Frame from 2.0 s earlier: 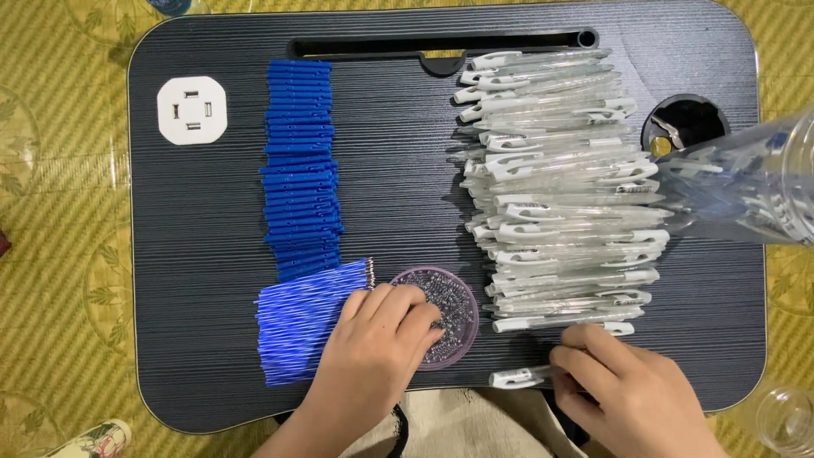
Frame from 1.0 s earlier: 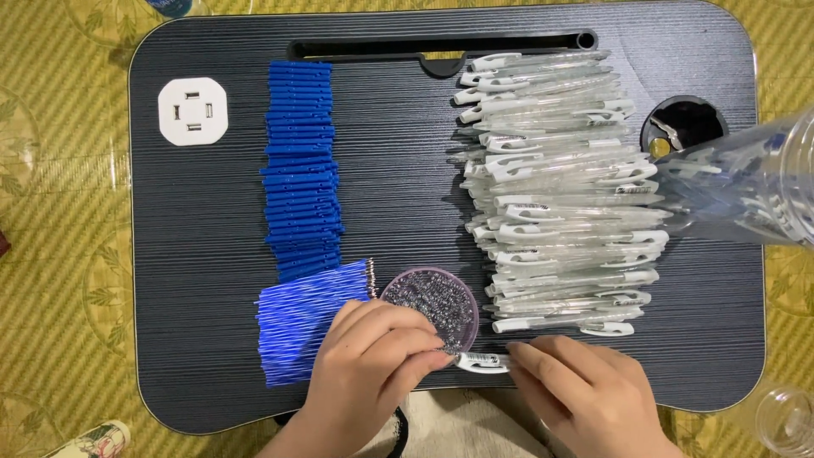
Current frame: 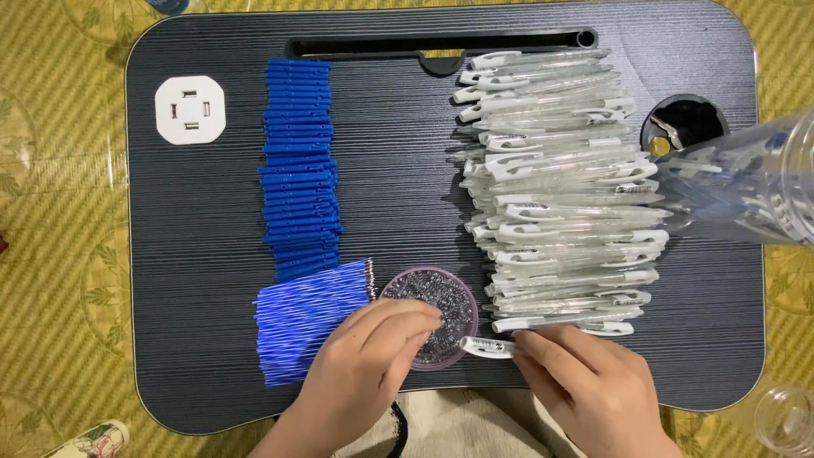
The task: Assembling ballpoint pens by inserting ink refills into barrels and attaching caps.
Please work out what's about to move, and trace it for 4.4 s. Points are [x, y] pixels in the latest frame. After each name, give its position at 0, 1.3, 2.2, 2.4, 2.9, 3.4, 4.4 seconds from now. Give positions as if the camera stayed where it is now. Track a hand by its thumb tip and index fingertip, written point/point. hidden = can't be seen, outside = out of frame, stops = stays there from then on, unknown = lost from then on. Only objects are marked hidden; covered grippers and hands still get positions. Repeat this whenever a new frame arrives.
thin blue ink refill: hidden hidden hidden hidden [315, 276] [361, 324] [450, 387]
left hand: [422, 343]/[434, 326] [445, 354]/[450, 340] [455, 391]/[449, 348] [374, 327]/[376, 314] [353, 281]/[345, 266] [378, 339]/[383, 325] [438, 450]/[457, 439]
right hand: [524, 359]/[523, 341] [523, 366]/[519, 340] [510, 370]/[512, 345] [525, 369]/[529, 345] [532, 367]/[528, 343] [519, 353]/[524, 331] [510, 369]/[516, 344]

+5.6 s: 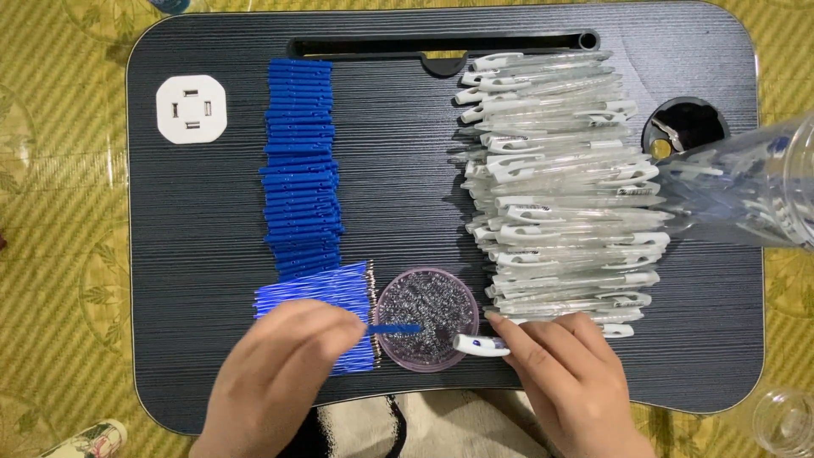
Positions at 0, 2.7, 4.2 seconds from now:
clear pen barrel with white clip: [562, 322] [562, 322] [525, 358]
left hand: [356, 361]/[365, 331] [365, 383]/[390, 352] [453, 386]/[458, 371]
right hand: [506, 361]/[494, 319] [651, 378]/[632, 350] [514, 368]/[499, 349]

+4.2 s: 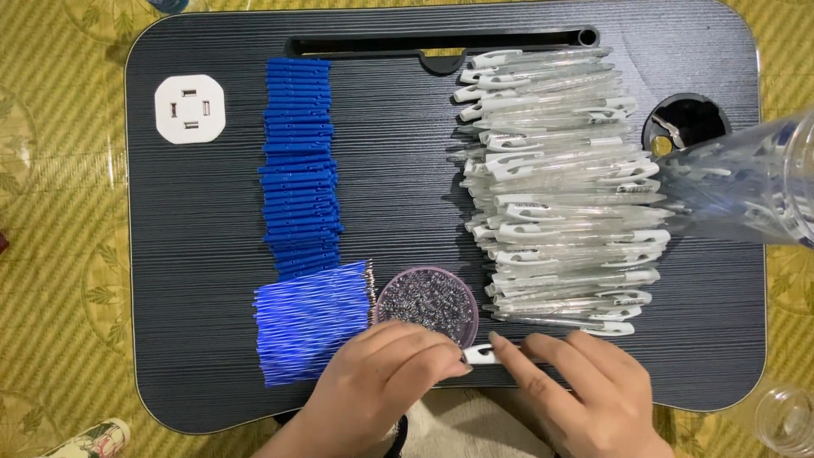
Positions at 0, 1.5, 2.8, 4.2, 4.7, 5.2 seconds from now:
clear pen barrel with white clip: [524, 355] [544, 358] [526, 356] [533, 349] [515, 353] [509, 356]
blue plastic pen cap: hidden hidden hidden [307, 274] [386, 311] [426, 353]
left hand: [451, 383]/[457, 368] [356, 296]/[356, 290] [375, 386]/[390, 366] [298, 275]/[285, 261] [349, 337]/[356, 321] [387, 384]/[396, 359]
right hand: [513, 366]/[498, 346] [529, 369]/[543, 348] [521, 366]/[535, 342] [530, 353]/[544, 337] [497, 360]/[494, 334] [490, 372]/[481, 336]

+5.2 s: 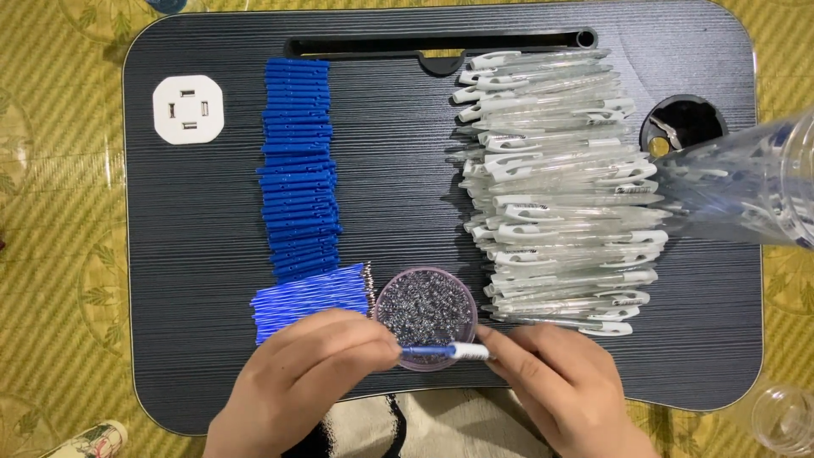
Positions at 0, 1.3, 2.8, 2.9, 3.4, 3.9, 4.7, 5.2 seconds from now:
clear pen barrel with white clip: [509, 355] [491, 408] hidden hidden hidden hidden hidden hidden
clear pen barrel with white clip: [565, 323] [565, 323] [565, 323] [565, 323] [565, 323] [565, 323] [556, 338] [588, 355]
left hand: [387, 383]/[396, 357] [463, 433]/[440, 403] [450, 407]/[448, 345] [433, 402]/[431, 338] [420, 390]/[418, 337] [417, 378]/[415, 330] [418, 338]/[421, 327] [438, 314]/[434, 310]
right hand: [490, 371]/[480, 335] [482, 422]/[457, 397] [496, 416]/[477, 372] unknown

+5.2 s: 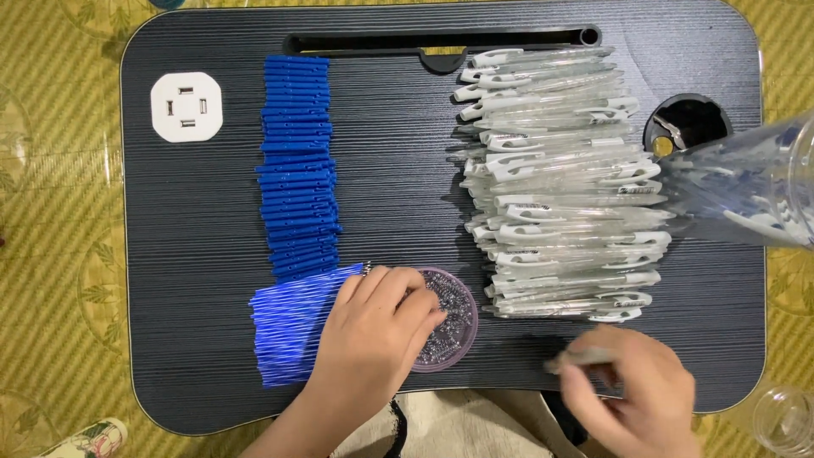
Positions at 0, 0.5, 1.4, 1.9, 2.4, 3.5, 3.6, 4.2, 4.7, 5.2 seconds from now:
clear pen barrel with white clip: [591, 359] [569, 330] [557, 338] [600, 337] [599, 335] [578, 354] [568, 348] [555, 346] [524, 379] [511, 382]
thin blue ink refill: hidden hidden hidden hidden hidden [356, 333] [378, 352] [418, 368] [467, 379] [491, 361]
left hand: [440, 315]/[435, 311] [442, 346]/[436, 346] [450, 363]/[440, 360] [349, 309]/[337, 296] [338, 308]/[336, 297] [354, 361]/[362, 328] [374, 376]/[381, 349] [404, 393]/[411, 370] [433, 409]/[438, 388] outside
right hand: [569, 365]/[576, 352] [578, 329]/[577, 313] [558, 342]/[559, 326] [610, 330]/[596, 316] [609, 324]/[595, 312] [596, 343]/[583, 346] [580, 343]/[573, 338] [566, 340]/[559, 331] [516, 371]/[510, 357] [521, 356]/[510, 355]

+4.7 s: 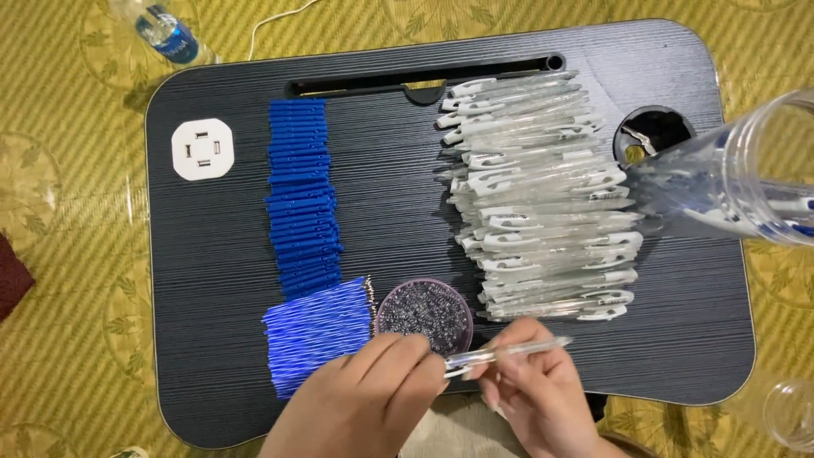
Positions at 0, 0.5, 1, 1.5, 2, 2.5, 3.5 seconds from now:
clear pen barrel with white clip: [499, 354] [481, 352] [571, 350] [602, 344] [555, 333] [524, 337] [481, 390]
thin blue ink refill: [455, 361] [480, 352] [506, 345] [530, 339] [553, 333] [521, 337] [488, 390]
blue plastic pen cap: hidden hidden hidden [319, 250] [370, 290] [432, 337] [414, 396]
left hand: [429, 388]/[431, 369] [463, 451]/[480, 432] [330, 285]/[328, 272] [328, 258]/[318, 243] [337, 281]/[344, 272] [399, 362]/[408, 339] [407, 418]/[398, 400]
right hand: [503, 360]/[498, 348] [506, 346]/[496, 346] [579, 335]/[564, 338] [609, 333]/[598, 332] [577, 334]/[568, 326] [547, 334]/[533, 334] [535, 352]/[508, 410]

